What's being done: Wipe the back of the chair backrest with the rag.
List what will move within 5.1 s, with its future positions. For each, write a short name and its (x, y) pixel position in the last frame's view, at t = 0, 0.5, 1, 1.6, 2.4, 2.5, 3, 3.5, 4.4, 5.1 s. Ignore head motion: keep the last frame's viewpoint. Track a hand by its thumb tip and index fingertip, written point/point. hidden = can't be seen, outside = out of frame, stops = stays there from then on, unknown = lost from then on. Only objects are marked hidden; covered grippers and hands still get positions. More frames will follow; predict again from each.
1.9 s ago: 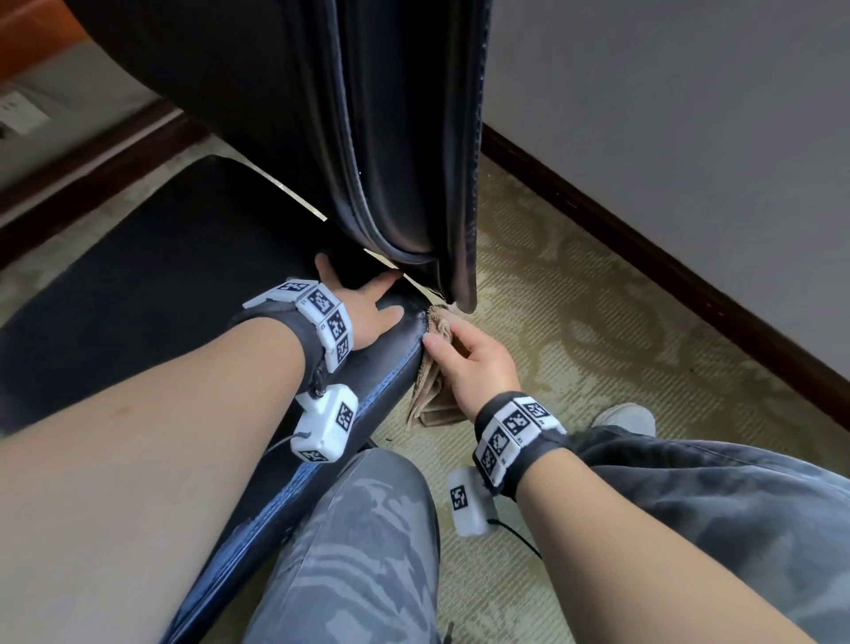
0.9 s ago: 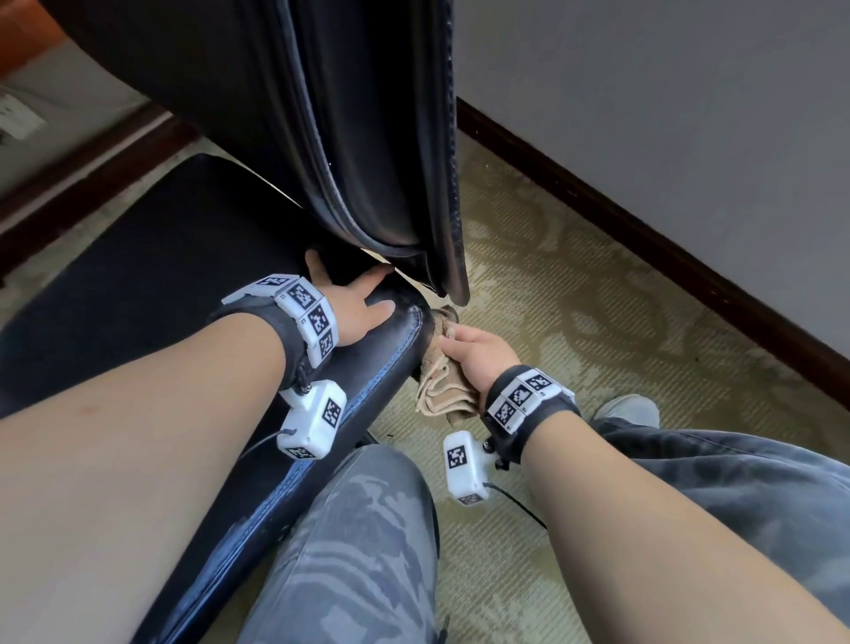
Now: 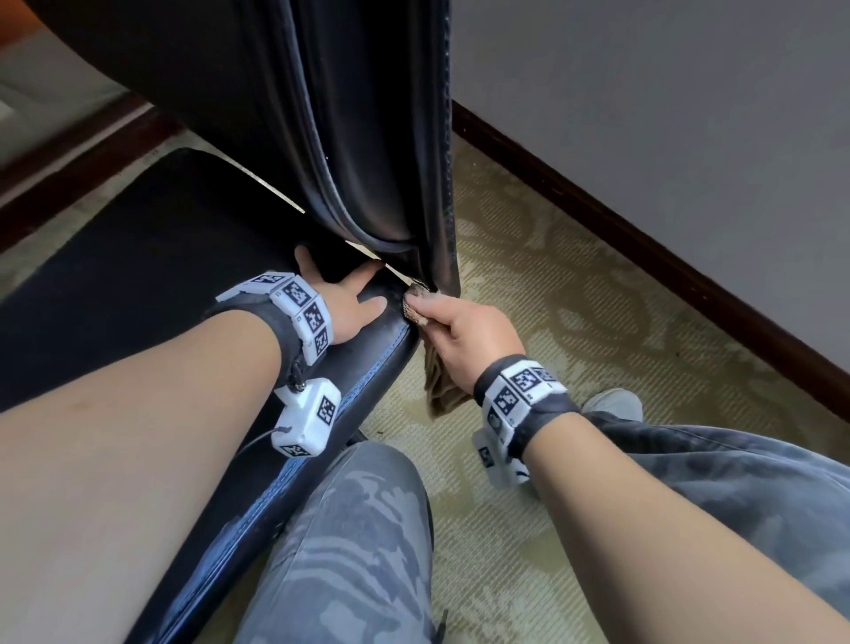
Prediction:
brown rag: (438, 369) (440, 370) (420, 321) (465, 405) (427, 419) (419, 423) (440, 425) (422, 431) (400, 461) (405, 442)
black leather swivel chair: (235, 236) (234, 235) (228, 237) (214, 250) (240, 279) (238, 297) (235, 323) (242, 313) (250, 311) (237, 312)
left hand: (381, 295)/(374, 256) (382, 297)/(375, 258) (385, 293)/(373, 255) (354, 335)/(349, 273) (301, 370)/(329, 336) (295, 375)/(324, 340) (288, 400)/(295, 354) (302, 410)/(320, 366) (290, 404)/(312, 368) (255, 420)/(286, 431)
right hand: (425, 321)/(405, 300) (427, 335)/(400, 318) (438, 364)/(393, 326) (448, 338)/(435, 300) (416, 367)/(403, 339) (416, 369)/(400, 341) (438, 374)/(423, 341) (422, 372)/(409, 355) (391, 399)/(371, 378) (404, 381)/(390, 359)

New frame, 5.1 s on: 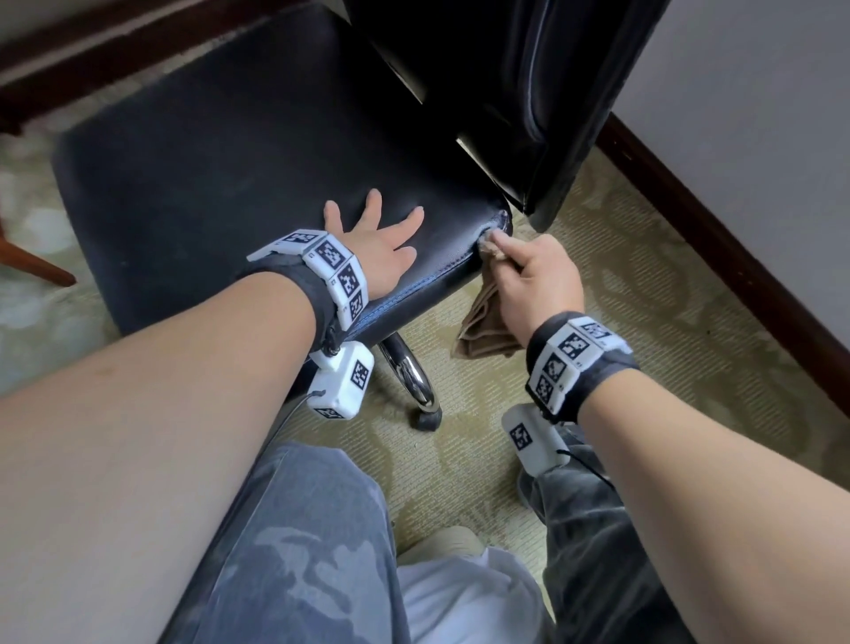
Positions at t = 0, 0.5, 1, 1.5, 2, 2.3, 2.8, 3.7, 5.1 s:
brown rag: (486, 312) (489, 290) (488, 293) (460, 319) (452, 334) (470, 302) (468, 296) (416, 404) (411, 420)
black leather swivel chair: (361, 149) (356, 154) (344, 159) (339, 158) (332, 152) stops
left hand: (352, 263)/(375, 281) (341, 251)/(357, 223) (302, 303)/(331, 265) (311, 313)/(343, 272) (308, 309)/(349, 269) (299, 311)/(348, 269) (305, 310)/(349, 266) (304, 305)/(337, 290) (292, 315)/(293, 267)
right hand: (501, 251)/(488, 232) (513, 231)/(498, 209) (498, 233)/(488, 219) (456, 256)/(450, 240) (433, 270)/(419, 251) (467, 243)/(457, 223) (464, 229)/(456, 214) (371, 338)/(352, 323) (360, 358)/(342, 349)

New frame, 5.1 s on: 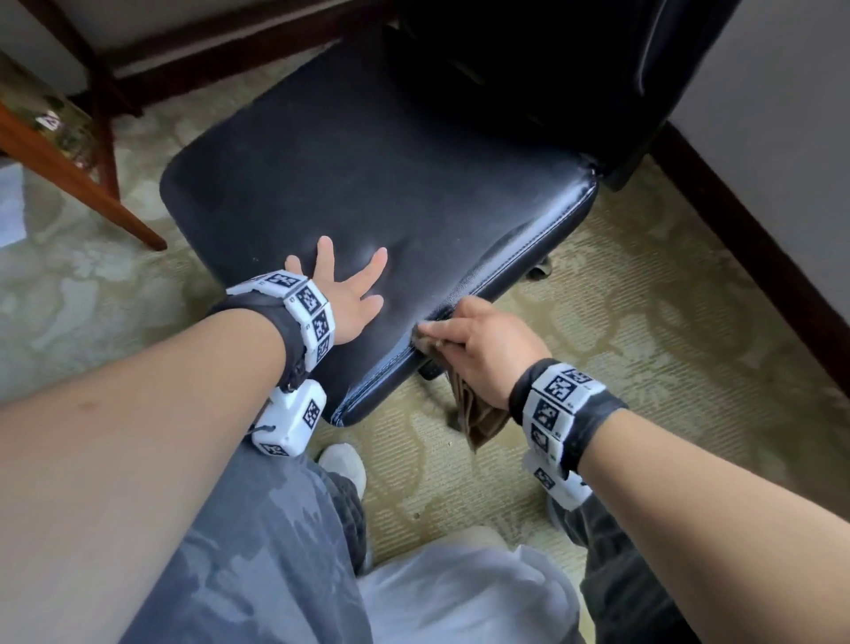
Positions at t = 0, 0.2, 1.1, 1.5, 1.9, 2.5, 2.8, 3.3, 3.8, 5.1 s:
brown rag: (471, 401) (495, 352) (459, 415) (520, 356) (559, 339) (521, 350) (530, 309) (500, 378) (515, 384) (541, 407)
black leather swivel chair: (436, 146) (434, 150) (432, 146) (427, 147) (424, 139) (415, 141) (417, 143) (411, 149) (404, 144) (399, 142)
left hand: (372, 292)/(378, 249) (379, 295)/(382, 252) (394, 298)/(388, 252) (399, 296)/(394, 250) (439, 297)/(426, 251) (426, 299)/(425, 256) (419, 301)/(423, 259) (418, 301)/(420, 256) (438, 293)/(436, 249) (462, 301)/(462, 259)
right hand: (433, 336)/(417, 327) (482, 286)/(472, 275) (428, 344)/(416, 338) (512, 293)/(495, 274) (554, 280)/(536, 260) (502, 288)/(488, 276) (527, 249)/(516, 235) (477, 316)/(462, 301) (494, 322)/(475, 308) (520, 345)/(504, 325)

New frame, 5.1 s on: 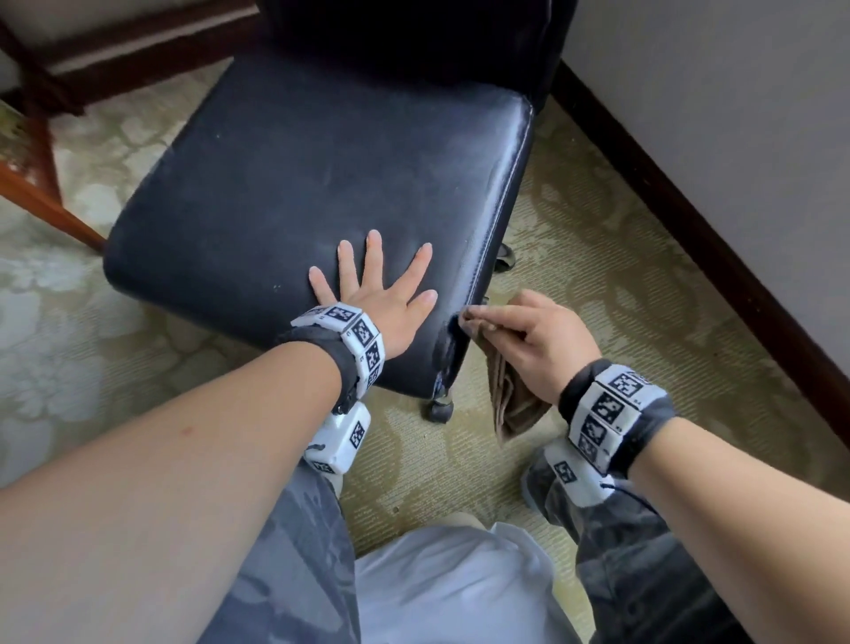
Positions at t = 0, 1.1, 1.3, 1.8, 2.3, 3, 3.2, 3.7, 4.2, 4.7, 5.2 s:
brown rag: (507, 385) (561, 416) (550, 380) (564, 398) (540, 404) (536, 381) (560, 351) (531, 410) (517, 392) (521, 336) (559, 388)
black leather swivel chair: (359, 133) (354, 119) (348, 122) (346, 117) (350, 119) (352, 117) (347, 119) (350, 121) (351, 120) (348, 128) (365, 47)
left hand: (428, 289)/(427, 248) (476, 286)/(472, 243) (481, 284)/(475, 240) (490, 275)/(481, 233) (494, 273)/(484, 231) (486, 280)/(477, 235) (487, 280)/(478, 236) (479, 287)/(473, 241) (477, 287)/(472, 241) (476, 290)/(474, 242) (437, 295)/(439, 252)
right hand: (485, 327)/(469, 309) (532, 363)/(519, 351) (531, 317)/(520, 299) (560, 338)/(554, 329) (536, 358)/(536, 365) (528, 344)/(534, 351) (554, 314)/(560, 321) (509, 370)/(498, 364) (514, 358)/(518, 366) (512, 276)/(508, 281) (535, 326)/(540, 337)

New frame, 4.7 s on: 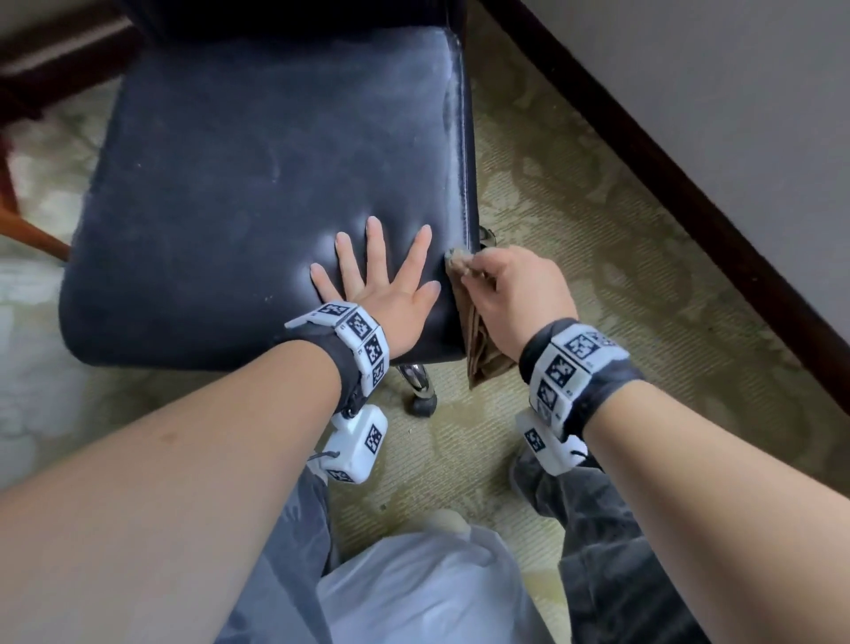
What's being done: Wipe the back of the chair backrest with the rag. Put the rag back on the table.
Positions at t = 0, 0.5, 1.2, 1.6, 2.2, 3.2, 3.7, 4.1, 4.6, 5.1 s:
brown rag: (478, 332) (504, 393) (318, 150) (210, 9) hidden hidden hidden outside outside outside
black leather swivel chair: (290, 113) outside stops
left hand: (430, 283)/(425, 231) (379, 295)/(382, 246) (290, 151)/(334, 104) outside unknown
right hand: (464, 268)/(462, 272) (475, 327)/(479, 340) outside/(301, 0) outside unknown

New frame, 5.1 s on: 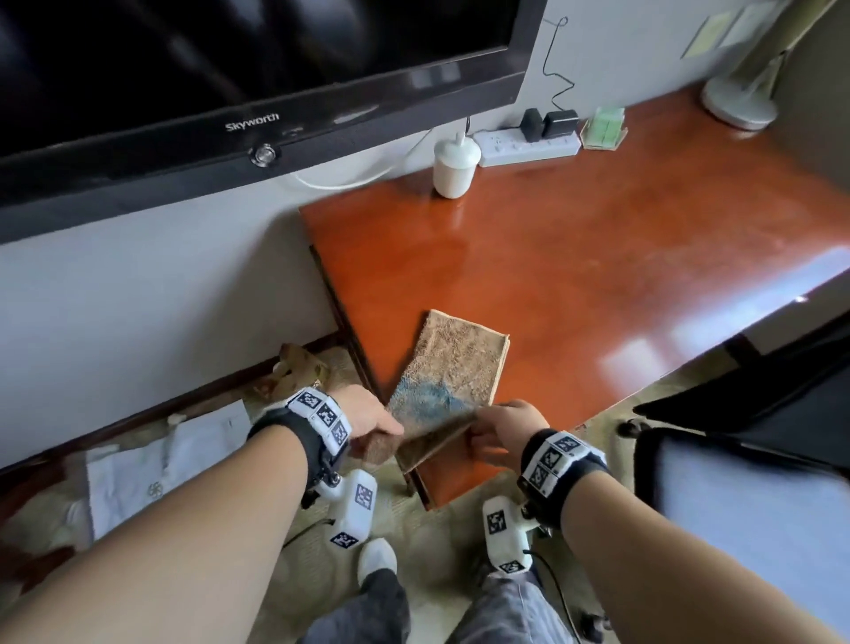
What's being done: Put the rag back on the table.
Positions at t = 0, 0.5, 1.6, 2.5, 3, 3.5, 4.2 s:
brown rag: (445, 382) (440, 395) (444, 394) (449, 369) (451, 376) (447, 385) (464, 403)
left hand: (403, 434)/(390, 429) (402, 423)/(406, 434) (392, 440)/(401, 442) (399, 340)/(404, 333) (407, 395)/(400, 393) (398, 394)/(389, 399) (420, 399)/(432, 395)
right hand: (474, 426)/(482, 418) (436, 466)/(476, 426) (465, 457)/(483, 426) (510, 363)/(508, 358) (478, 420)/(499, 397) (471, 411)/(468, 370) (492, 422)/(493, 399)

